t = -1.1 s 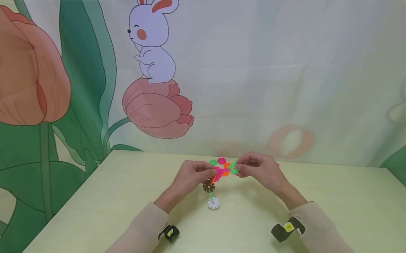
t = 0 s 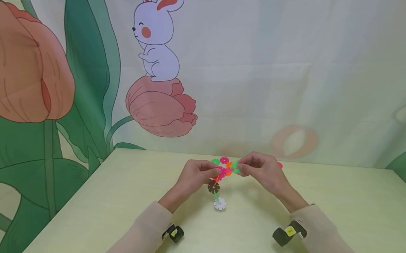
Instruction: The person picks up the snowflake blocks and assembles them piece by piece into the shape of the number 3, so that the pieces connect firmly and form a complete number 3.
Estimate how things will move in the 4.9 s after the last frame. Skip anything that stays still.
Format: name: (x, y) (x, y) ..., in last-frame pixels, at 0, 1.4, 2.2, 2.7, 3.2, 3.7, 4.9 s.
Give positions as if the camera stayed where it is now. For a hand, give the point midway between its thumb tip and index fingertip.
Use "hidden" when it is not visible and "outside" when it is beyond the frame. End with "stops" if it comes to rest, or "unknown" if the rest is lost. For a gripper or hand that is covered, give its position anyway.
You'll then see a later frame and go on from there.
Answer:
chain of interlocked snowflake blocks: (214, 188) (218, 193) (217, 194) (218, 194) (217, 195) (217, 198) (221, 196)
green snowflake block: (236, 167) (218, 169) (219, 170) (219, 170) (221, 170) stops
right hand: (235, 163) (219, 170) (220, 173) (228, 165) (231, 164) (230, 167) (227, 167)

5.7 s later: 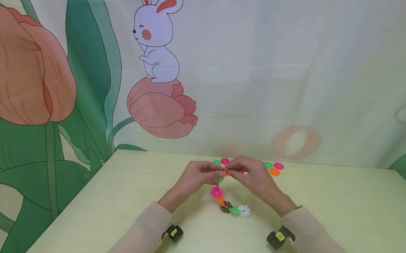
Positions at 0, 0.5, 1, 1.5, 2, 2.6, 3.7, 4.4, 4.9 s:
chain of interlocked snowflake blocks: (221, 199) (210, 194) (208, 193) (208, 193) (208, 192) (209, 191) (211, 191) (224, 195) (221, 199)
green snowflake block: hidden hidden hidden hidden hidden hidden hidden (222, 181) (216, 188)
pink snowflake block: (228, 171) (225, 169) (224, 171) (224, 170) (224, 170) (224, 167) (225, 168) (221, 175) (218, 179)
green snowflake block: hidden hidden hidden hidden (225, 164) (233, 163) (231, 166) (229, 166) (223, 170)
right hand: (225, 169) (224, 165) (219, 165) (218, 168) (223, 161) (234, 159) (232, 164) (231, 162) (228, 164)

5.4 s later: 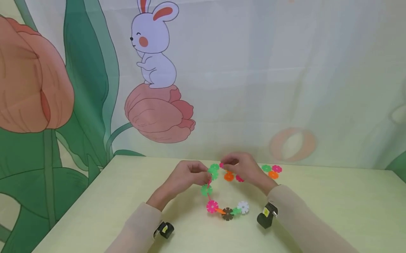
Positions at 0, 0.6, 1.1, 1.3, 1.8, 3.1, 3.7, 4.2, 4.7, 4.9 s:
green snowflake block: (213, 174) (209, 173) (211, 175) (215, 176) (219, 174) (221, 174) (221, 174) (222, 174) (220, 175) (219, 175)
left hand: (209, 172) (207, 173) (209, 174) (211, 174) (214, 172) (217, 172) (217, 173) (218, 172) (222, 171) (222, 172)
right hand: (221, 162) (209, 164) (214, 169) (220, 168) (228, 165) (230, 170) (230, 171) (229, 170) (227, 171) (234, 168)

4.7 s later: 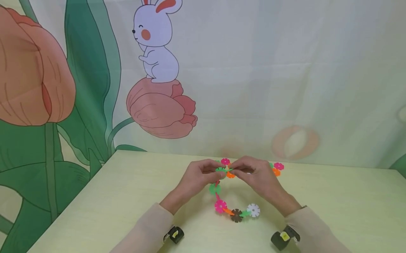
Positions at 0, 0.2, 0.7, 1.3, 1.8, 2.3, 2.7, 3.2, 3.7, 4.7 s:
pink snowflake block: (242, 175) (242, 175) (243, 175) (248, 175) (238, 164) (237, 163) (236, 163) (235, 163) (235, 164) (237, 159)
right hand: (229, 168) (236, 164) (239, 171) (242, 174) (237, 161) (237, 160) (236, 161) (235, 163) (235, 164) (237, 158)

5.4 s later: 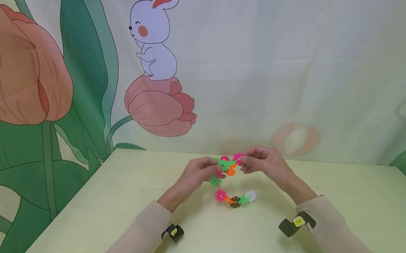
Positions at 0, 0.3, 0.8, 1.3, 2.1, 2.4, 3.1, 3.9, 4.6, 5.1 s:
chain of interlocked snowflake blocks: (220, 190) (213, 190) (215, 199) (217, 199) (214, 197) (213, 196) (212, 196) (211, 196) (208, 199) (206, 205)
green snowflake block: (215, 181) (211, 179) (221, 188) (223, 190) (220, 186) (219, 186) (219, 185) (218, 185) (211, 188) (208, 192)
pink snowflake block: (219, 174) (217, 174) hidden hidden hidden hidden hidden hidden (219, 185) (216, 188)
green snowflake block: (224, 165) (225, 166) (238, 180) (240, 182) (236, 179) (236, 178) (236, 179) (234, 179) (228, 181) (225, 185)
green snowflake block: (232, 162) (233, 167) (246, 186) (248, 188) (243, 183) (243, 183) (243, 185) (242, 185) (235, 184) (233, 189)
pink snowflake block: (239, 159) (242, 168) (254, 191) (256, 194) (251, 188) (251, 188) (251, 191) (249, 191) (242, 188) (241, 192)
blue snowflake block: (252, 168) (251, 168) (250, 167) (253, 171) (243, 164) (240, 167) (239, 170) (238, 170) (229, 172) (226, 177)
left hand: (220, 165) (221, 164) (234, 175) (234, 175) (230, 172) (230, 171) (230, 171) (229, 171) (224, 173) (221, 177)
right hand: (238, 158) (245, 161) (247, 163) (251, 168) (242, 161) (239, 164) (238, 166) (237, 166) (236, 156) (223, 155)

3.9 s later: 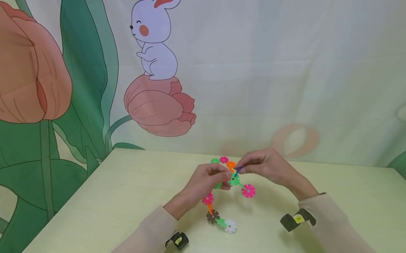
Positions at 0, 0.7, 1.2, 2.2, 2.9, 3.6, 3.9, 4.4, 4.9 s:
chain of interlocked snowflake blocks: (210, 196) (207, 199) (206, 205) (206, 208) (206, 207) (206, 204) (205, 202) (209, 201) (209, 202)
green snowflake block: (217, 186) (211, 188) (208, 193) (209, 196) (209, 195) (210, 192) (210, 192) (212, 191) (214, 192)
green snowflake block: (233, 179) (227, 181) (224, 186) (225, 190) (226, 190) (227, 186) (227, 184) (230, 183) (231, 184)
green snowflake block: (241, 186) (234, 185) (232, 189) (233, 193) (234, 194) (234, 189) (234, 188) (236, 187) (238, 188)
pink snowflake block: (249, 191) (242, 188) (240, 193) (241, 198) (242, 197) (242, 193) (240, 192) (243, 190) (245, 192)
blue snowflake block: (238, 171) (228, 173) (225, 177) (227, 181) (228, 181) (229, 176) (229, 175) (231, 174) (233, 175)
green snowflake block: (214, 162) (214, 162) (214, 162) (217, 164) (220, 165) (231, 160) (234, 161) (238, 164) (236, 164)
left hand: (229, 172) (223, 173) (220, 178) (221, 180) (222, 180) (224, 177) (223, 176) (226, 176) (227, 176)
right hand: (236, 167) (235, 156) (222, 156) (217, 161) (220, 162) (231, 157) (235, 157) stops

